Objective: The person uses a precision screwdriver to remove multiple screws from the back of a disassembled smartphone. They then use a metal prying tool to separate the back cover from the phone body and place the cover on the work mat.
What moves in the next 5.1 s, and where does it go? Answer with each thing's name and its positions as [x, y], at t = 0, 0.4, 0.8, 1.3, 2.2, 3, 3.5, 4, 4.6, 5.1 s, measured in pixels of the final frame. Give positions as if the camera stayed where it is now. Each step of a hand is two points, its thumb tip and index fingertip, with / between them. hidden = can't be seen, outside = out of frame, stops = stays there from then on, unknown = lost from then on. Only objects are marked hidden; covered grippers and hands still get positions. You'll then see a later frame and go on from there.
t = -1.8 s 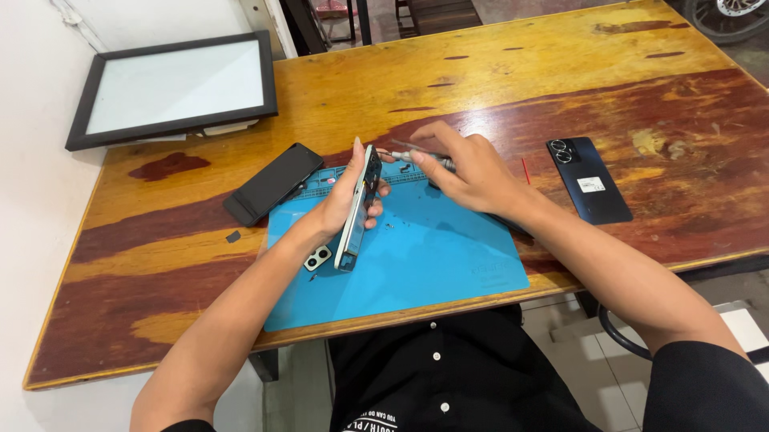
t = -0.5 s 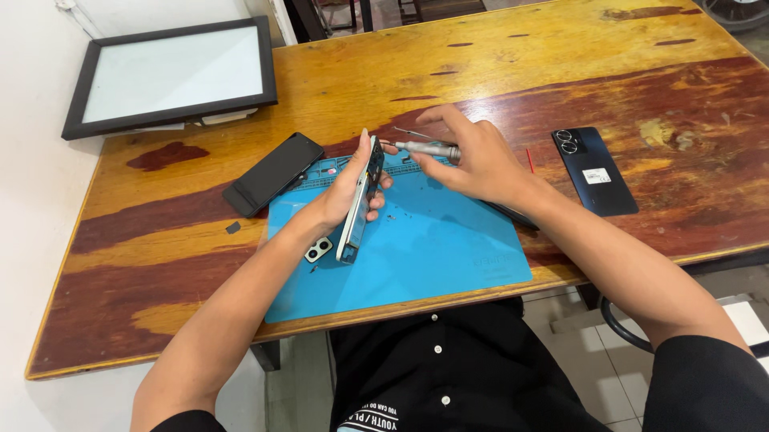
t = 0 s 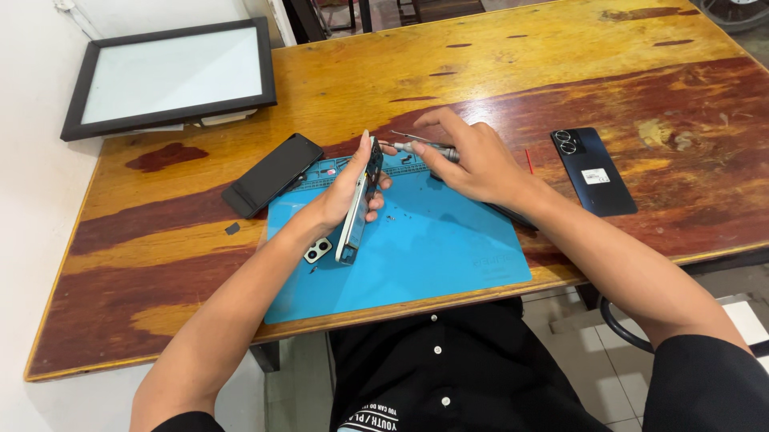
opened smartphone with exposed battery: [359, 202] [360, 202] [358, 202] [340, 195] [319, 177] [331, 192] [329, 178] [302, 161] stops
thin metal prying tool: [421, 139] [421, 133] [420, 133] [419, 140] [422, 155] [424, 181] [428, 183] [441, 164] [459, 156] [400, 195]
silver precision screwdriver: [430, 151] [432, 148] [431, 149] [436, 153] [435, 167] [438, 186] [431, 190] [455, 178] [476, 165] [477, 164]
black-handled brush: [500, 210] [500, 210] [500, 210] [500, 210] [500, 210] [500, 210] [500, 210] [500, 210] [522, 184] [524, 183]
left hand: [361, 135]/[397, 156] [363, 136]/[399, 155] [359, 130]/[400, 157] [373, 143]/[385, 147] [317, 111]/[370, 116] [310, 124]/[388, 126] [298, 107]/[365, 114] [260, 86]/[295, 97] [269, 83]/[303, 93] [270, 81]/[303, 94]
right hand: [413, 155]/[419, 122] [415, 160]/[422, 113] [417, 163]/[424, 115] [418, 152]/[433, 152] [417, 170]/[435, 161] [424, 199]/[434, 185] [427, 202]/[435, 188] [446, 180]/[449, 166] [461, 168]/[465, 154] [418, 197]/[410, 189]

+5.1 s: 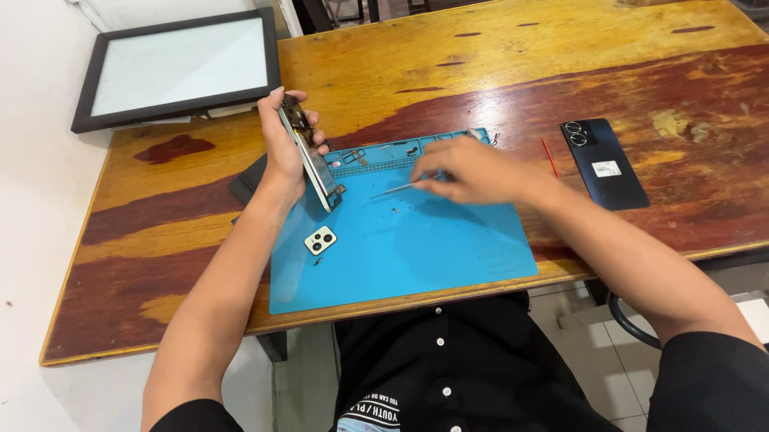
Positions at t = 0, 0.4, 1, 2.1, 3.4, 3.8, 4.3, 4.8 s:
thin metal prying tool: [404, 187] [387, 195] [394, 200] [400, 178] [455, 165] [456, 168] [443, 176] [436, 175]
left hand: [273, 72]/[307, 85] [273, 73]/[309, 87] [279, 73]/[313, 89] [286, 74]/[319, 93] stops
right hand: [422, 190]/[414, 182] [406, 198]/[396, 189] [410, 196]/[401, 195] [415, 178]/[412, 175] [473, 157]/[468, 159] [472, 161]/[467, 159] [460, 171]/[460, 173] [454, 170]/[450, 171]

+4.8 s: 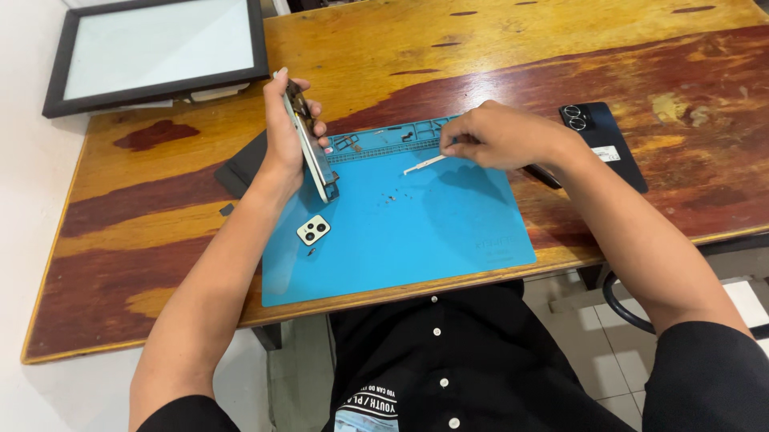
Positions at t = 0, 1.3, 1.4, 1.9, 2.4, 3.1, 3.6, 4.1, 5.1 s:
thin metal prying tool: [431, 161] [414, 149] [415, 142] [405, 144] [403, 147] [406, 139] [403, 145] [401, 143] [396, 147]
right hand: [451, 156]/[446, 157] [432, 151]/[419, 145] [436, 147]/[422, 139] [428, 146]/[415, 139] [426, 147]/[413, 143] [425, 140]/[418, 136] [424, 146]/[412, 141] [418, 143]/[410, 141] [417, 147]/[406, 144]

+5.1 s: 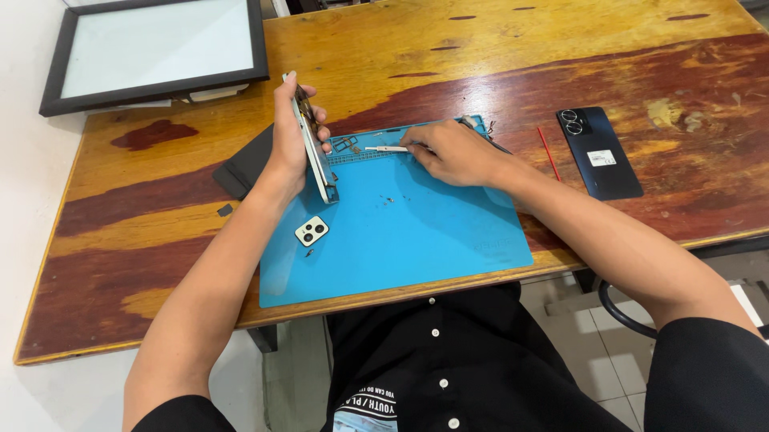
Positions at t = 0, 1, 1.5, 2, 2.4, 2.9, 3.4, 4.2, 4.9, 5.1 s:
thin metal prying tool: [394, 149] [386, 175] [373, 201] [420, 221] [432, 216] [425, 214] [408, 211] [374, 206] stops
right hand: [415, 150]/[404, 146] [405, 176]/[403, 172] [393, 201]/[383, 194] [437, 218]/[426, 214] [459, 202]/[450, 197] [450, 203]/[443, 199] [430, 197]/[428, 189] [396, 195]/[408, 172] [401, 192]/[406, 181] [401, 192]/[408, 180]

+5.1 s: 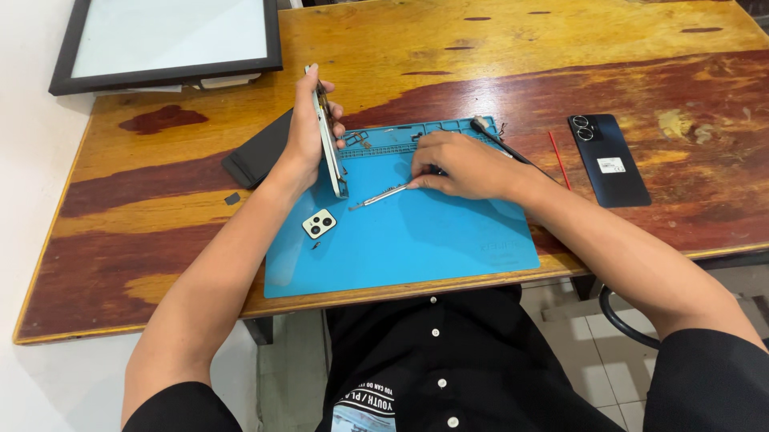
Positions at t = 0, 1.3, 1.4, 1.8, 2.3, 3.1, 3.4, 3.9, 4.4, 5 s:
thin metal prying tool: [382, 197] [408, 188] [407, 187] [404, 186] [398, 181] [371, 198] [371, 197] [385, 198] [386, 184] [393, 176]
right hand: [411, 190]/[418, 179] [442, 187]/[438, 183] [440, 189]/[437, 182] [441, 193]/[437, 185] [434, 187]/[428, 179] [398, 219]/[390, 211] [399, 219]/[398, 212] [402, 217]/[408, 212] [404, 206]/[407, 200] [422, 189]/[425, 184]

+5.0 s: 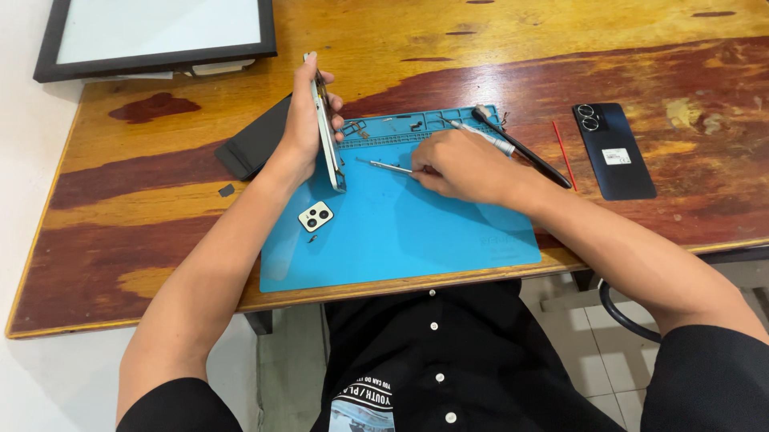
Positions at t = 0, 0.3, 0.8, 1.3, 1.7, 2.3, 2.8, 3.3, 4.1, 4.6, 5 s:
thin metal prying tool: [392, 167] [392, 164] [422, 131] [431, 153] [420, 163] [407, 170] [398, 162] [392, 152] [407, 126] [407, 110] [407, 132]
left hand: [310, 45]/[335, 75] [311, 45]/[336, 75] [311, 46]/[336, 77] [312, 46]/[337, 77] [312, 45]/[337, 79] [314, 48]/[338, 80] [313, 47]/[339, 80] [313, 46]/[339, 78] [303, 36]/[379, 63] stops
right hand: [421, 179]/[424, 175] [421, 171]/[420, 166] [455, 142]/[453, 135] [459, 166]/[451, 157] [450, 175]/[436, 163] [435, 166]/[426, 161] [432, 170]/[428, 166] [425, 161]/[425, 158] [430, 138]/[428, 127] [431, 121]/[431, 108] [416, 144]/[420, 123]

